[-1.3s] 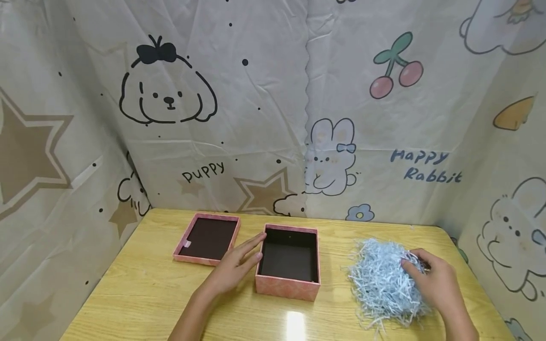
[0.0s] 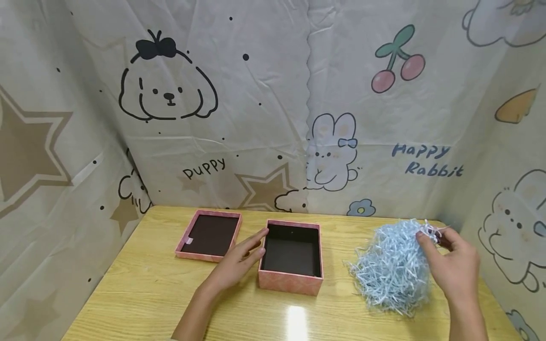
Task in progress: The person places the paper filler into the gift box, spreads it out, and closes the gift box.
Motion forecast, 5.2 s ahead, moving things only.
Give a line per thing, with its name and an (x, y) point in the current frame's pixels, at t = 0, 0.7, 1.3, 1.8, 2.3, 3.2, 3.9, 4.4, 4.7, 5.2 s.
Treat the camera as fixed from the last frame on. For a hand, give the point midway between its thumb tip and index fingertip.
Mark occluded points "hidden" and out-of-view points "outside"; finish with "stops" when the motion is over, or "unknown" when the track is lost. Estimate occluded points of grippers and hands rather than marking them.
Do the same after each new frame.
light blue shredded paper filler: (396, 265) (398, 239) (391, 210) (355, 191) (315, 193) (298, 238) (288, 252) (294, 253) stops
right hand: (417, 233) (420, 211) (412, 186) (372, 162) (334, 161) (307, 211) (294, 228) (305, 233) (337, 226) (374, 235)

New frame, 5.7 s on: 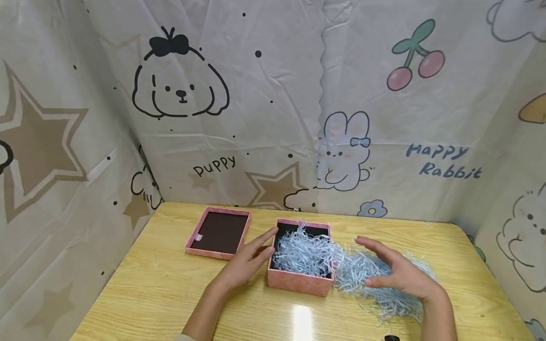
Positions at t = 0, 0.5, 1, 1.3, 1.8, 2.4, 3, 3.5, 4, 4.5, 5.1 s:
light blue shredded paper filler: (337, 265) (359, 271) (369, 262) (375, 255) (366, 241) (325, 219) (304, 227) (298, 249) stops
right hand: (357, 256) (348, 265) (364, 244) (372, 234) (367, 224) (332, 208) (312, 209) (303, 239) (309, 239) (361, 232) (382, 251)

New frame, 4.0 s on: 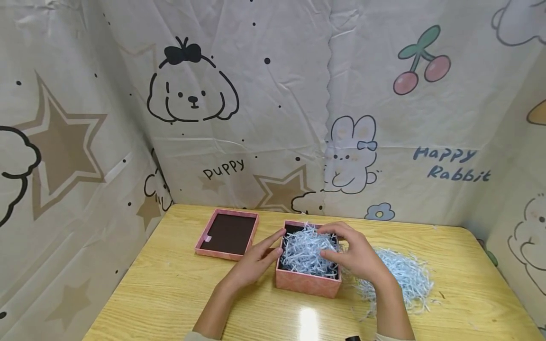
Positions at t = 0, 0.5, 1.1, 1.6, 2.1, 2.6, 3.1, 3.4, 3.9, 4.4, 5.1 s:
light blue shredded paper filler: (308, 251) (308, 251) (308, 251) (386, 274) (397, 259) (400, 245) (379, 229) (358, 210) (322, 220) (311, 244) (307, 250)
right hand: (316, 240) (368, 234) (389, 254) (392, 252) (406, 236) (414, 226) (393, 208) (372, 189) (337, 195) (318, 227) (308, 235)

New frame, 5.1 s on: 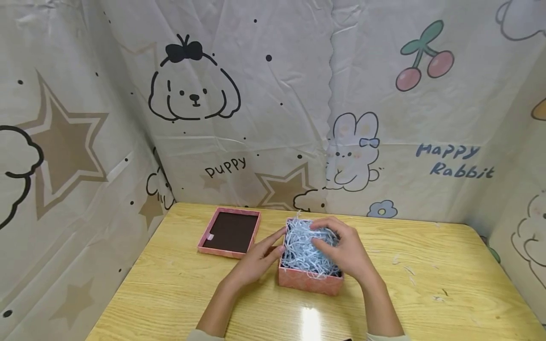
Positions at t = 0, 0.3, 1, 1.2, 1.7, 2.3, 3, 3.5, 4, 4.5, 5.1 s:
right hand: (310, 233) (320, 227) (298, 239) (293, 243) (298, 248) (324, 231) (341, 243) (342, 251) (325, 232) (292, 247) (296, 246)

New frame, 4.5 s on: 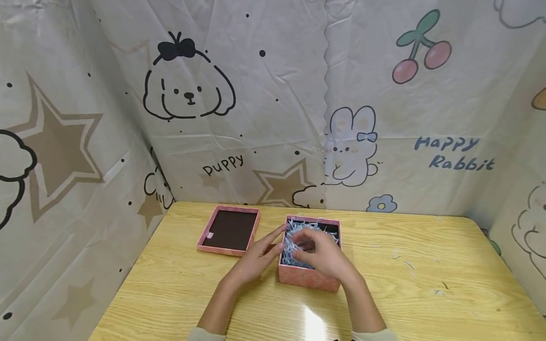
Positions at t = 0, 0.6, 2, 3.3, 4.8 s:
right hand: (291, 244) (295, 243) (293, 238) (294, 225) (291, 227)

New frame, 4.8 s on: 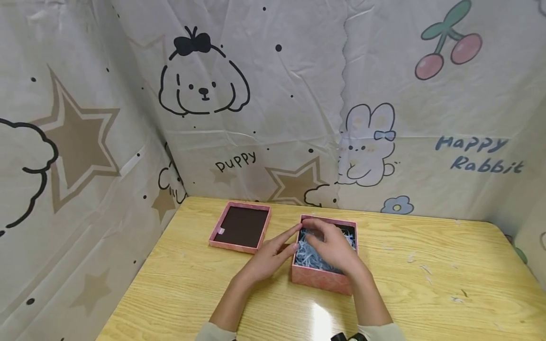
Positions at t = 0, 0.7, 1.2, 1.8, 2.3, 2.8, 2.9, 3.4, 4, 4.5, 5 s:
pink gift box lid: (241, 227) (241, 227) (241, 227) (241, 227) (242, 226) (242, 225) (243, 224) (248, 205) (307, 215) (333, 226) (336, 225)
left hand: (298, 232) (299, 233) (295, 228) (224, 211) (217, 222) (215, 228) (217, 226) (218, 209) (272, 216) (297, 228) (299, 229)
right hand: (303, 226) (312, 235) (313, 223) (274, 223) (253, 235) (254, 238) (255, 235) (268, 217) (339, 214) (364, 225) (365, 226)

